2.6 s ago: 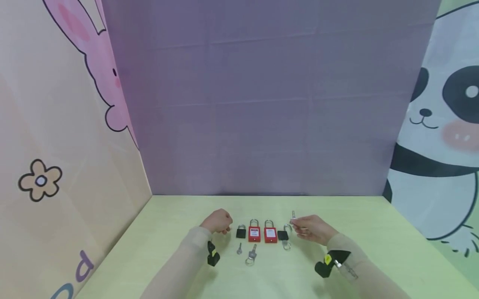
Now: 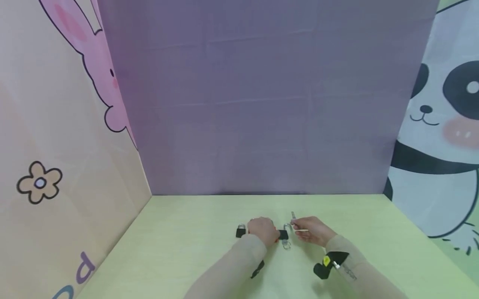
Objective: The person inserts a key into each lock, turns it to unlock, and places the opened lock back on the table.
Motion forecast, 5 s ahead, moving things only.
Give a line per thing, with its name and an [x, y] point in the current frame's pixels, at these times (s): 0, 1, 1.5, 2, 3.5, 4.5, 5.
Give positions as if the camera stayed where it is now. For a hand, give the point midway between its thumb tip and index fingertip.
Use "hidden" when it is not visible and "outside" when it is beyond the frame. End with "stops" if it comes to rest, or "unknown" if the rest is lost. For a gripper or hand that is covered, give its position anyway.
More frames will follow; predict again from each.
silver key: [294, 219] [293, 220] [293, 219] [294, 220] [269, 233] stops
left hand: [273, 235] [266, 212] stops
right hand: [293, 224] [292, 224] [292, 224] [293, 224] [269, 237] stops

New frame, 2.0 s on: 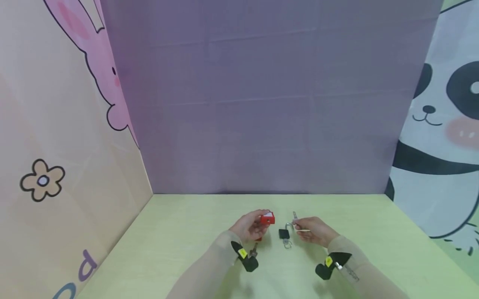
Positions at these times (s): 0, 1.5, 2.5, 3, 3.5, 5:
silver key: [296, 219] [271, 232] [269, 231] stops
right hand: [294, 224] [271, 237] [269, 234] [269, 234] [269, 233] [266, 231]

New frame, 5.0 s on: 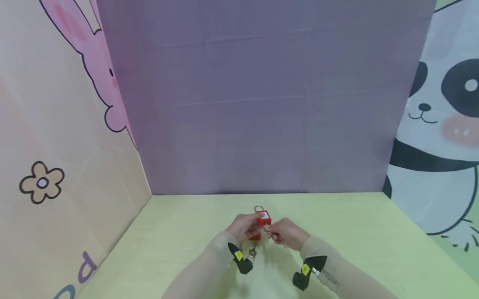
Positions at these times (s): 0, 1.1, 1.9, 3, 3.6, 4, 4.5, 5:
red padlock with white label: [264, 217] [263, 215] [265, 217] [267, 219] [268, 219] [268, 220] [273, 223] [277, 227]
silver key: [266, 228] [266, 228] [266, 228] hidden hidden [270, 233] [275, 234] [278, 238]
left hand: [266, 216] [265, 215] [267, 217] [268, 218] [268, 219] [269, 219] [274, 221] [277, 224]
right hand: [265, 230] [264, 230] [263, 228] [268, 237] [267, 235] [279, 214] [271, 209] [274, 207]

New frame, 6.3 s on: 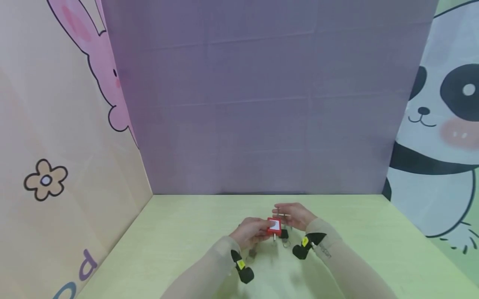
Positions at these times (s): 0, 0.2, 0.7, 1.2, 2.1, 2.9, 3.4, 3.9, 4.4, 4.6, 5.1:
left hand: [274, 224] [274, 224] [271, 224] [271, 224] [272, 227] [270, 227] [272, 223] [272, 226] [271, 230] stops
right hand: [277, 207] [278, 208] [292, 208] [303, 214] [303, 215] stops

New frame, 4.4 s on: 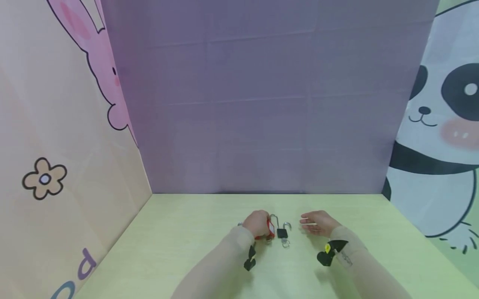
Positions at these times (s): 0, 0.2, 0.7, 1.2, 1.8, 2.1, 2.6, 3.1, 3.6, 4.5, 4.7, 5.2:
silver key with ring: [252, 252] [252, 252] [252, 252] [252, 252] [252, 252] [252, 252] [252, 252] [252, 252] [257, 237] [267, 209] [279, 203] [287, 217]
left hand: [270, 229] [270, 229] [268, 231] [268, 232] [261, 216] [238, 210] [229, 218] [234, 218] stops
right hand: [305, 216] [305, 216] [305, 216] [306, 217] [306, 218] [304, 218] [303, 218] [256, 246] [253, 256] [264, 214] [276, 206] [286, 218]

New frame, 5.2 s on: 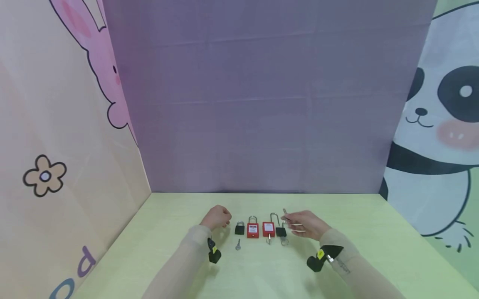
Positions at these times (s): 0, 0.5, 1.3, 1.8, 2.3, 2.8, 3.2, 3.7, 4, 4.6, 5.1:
silver key with ring: [286, 216] [288, 217] [290, 218] [300, 216] [296, 220] [295, 215] stops
right hand: [284, 217] [286, 219] [289, 220] [294, 218] [291, 215] [293, 217] [293, 215] [293, 219] stops

